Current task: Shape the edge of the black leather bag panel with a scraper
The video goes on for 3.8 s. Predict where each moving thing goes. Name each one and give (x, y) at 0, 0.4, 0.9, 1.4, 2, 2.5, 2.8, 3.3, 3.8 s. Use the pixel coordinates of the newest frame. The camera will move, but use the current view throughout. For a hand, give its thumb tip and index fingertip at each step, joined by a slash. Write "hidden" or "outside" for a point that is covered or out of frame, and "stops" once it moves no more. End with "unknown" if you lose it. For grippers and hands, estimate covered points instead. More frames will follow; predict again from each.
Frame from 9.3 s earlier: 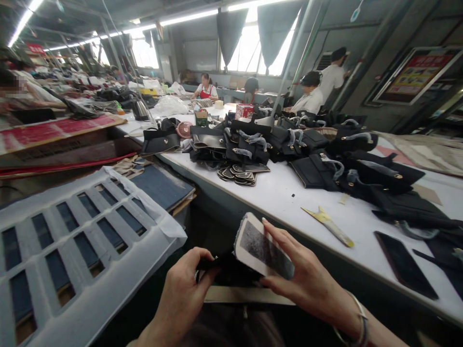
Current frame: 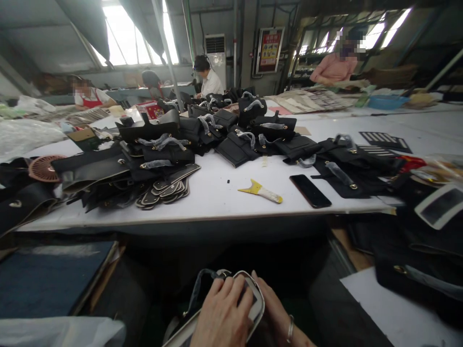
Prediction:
black leather bag with white-edged gray base panel: (217, 318) (213, 329) (219, 330) (222, 327) (222, 327) (219, 326) (217, 327) (218, 327) (220, 325)
left hand: (252, 317)/(254, 291) (247, 310)/(251, 299) (239, 278)/(249, 282) (241, 277)/(252, 280) (242, 278)/(252, 282) (244, 281)/(250, 282) (241, 283)/(250, 283) (239, 283)/(250, 284) (236, 284)/(249, 281)
right hand: (253, 272)/(245, 287) (250, 300)/(248, 284) (251, 300)/(247, 282) (251, 297)/(250, 282) (254, 299)/(251, 279) (249, 274)/(256, 302) (243, 278)/(257, 299) (243, 280)/(255, 303) (235, 283)/(247, 301)

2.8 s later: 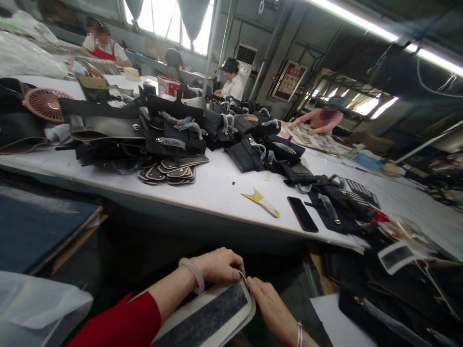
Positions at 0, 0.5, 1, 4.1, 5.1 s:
black leather bag with white-edged gray base panel: (208, 316) (208, 317) (211, 315) (189, 334) (192, 339)
left hand: (238, 279)/(244, 282) (237, 279)/(244, 283) (236, 279)/(245, 279) outside outside/(130, 334)
right hand: (246, 274)/(250, 297) (242, 276)/(247, 301) (235, 277)/(236, 298) outside outside

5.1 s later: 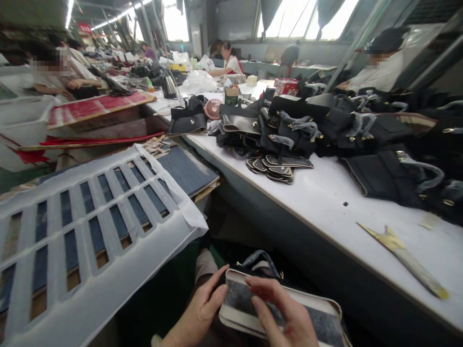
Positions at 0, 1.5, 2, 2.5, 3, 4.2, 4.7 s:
black leather bag with white-edged gray base panel: (279, 310) (306, 308) (304, 310) (302, 311) (293, 309) (264, 299) (257, 302)
left hand: (226, 283)/(229, 264) (292, 288)/(307, 289) unknown

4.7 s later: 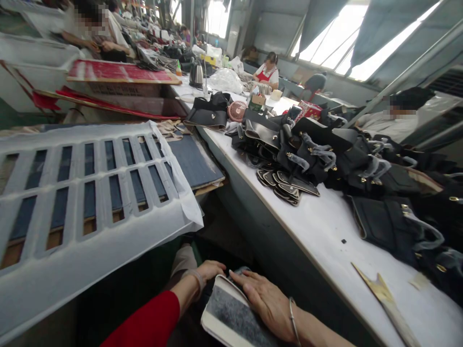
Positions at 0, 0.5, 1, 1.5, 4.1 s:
black leather bag with white-edged gray base panel: (237, 316) (231, 313) (241, 321) (265, 327) (272, 338)
left hand: (227, 269)/(227, 271) (230, 260)/(229, 264) (232, 254)/(223, 262) (235, 288)/(238, 292) outside
right hand: (241, 283)/(228, 272) (220, 273)/(211, 265) (237, 288)/(225, 270) (295, 323)/(272, 295) unknown

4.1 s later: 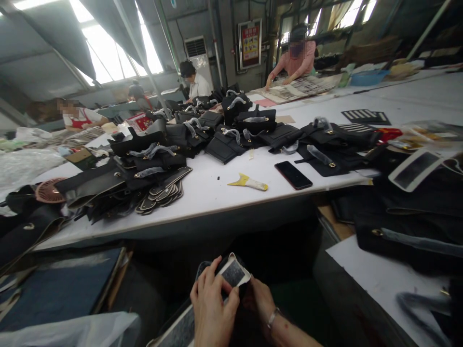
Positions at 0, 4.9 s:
black leather bag with white-edged gray base panel: (210, 307) (216, 291)
left hand: (228, 291)/(231, 296) (244, 229)/(263, 259)

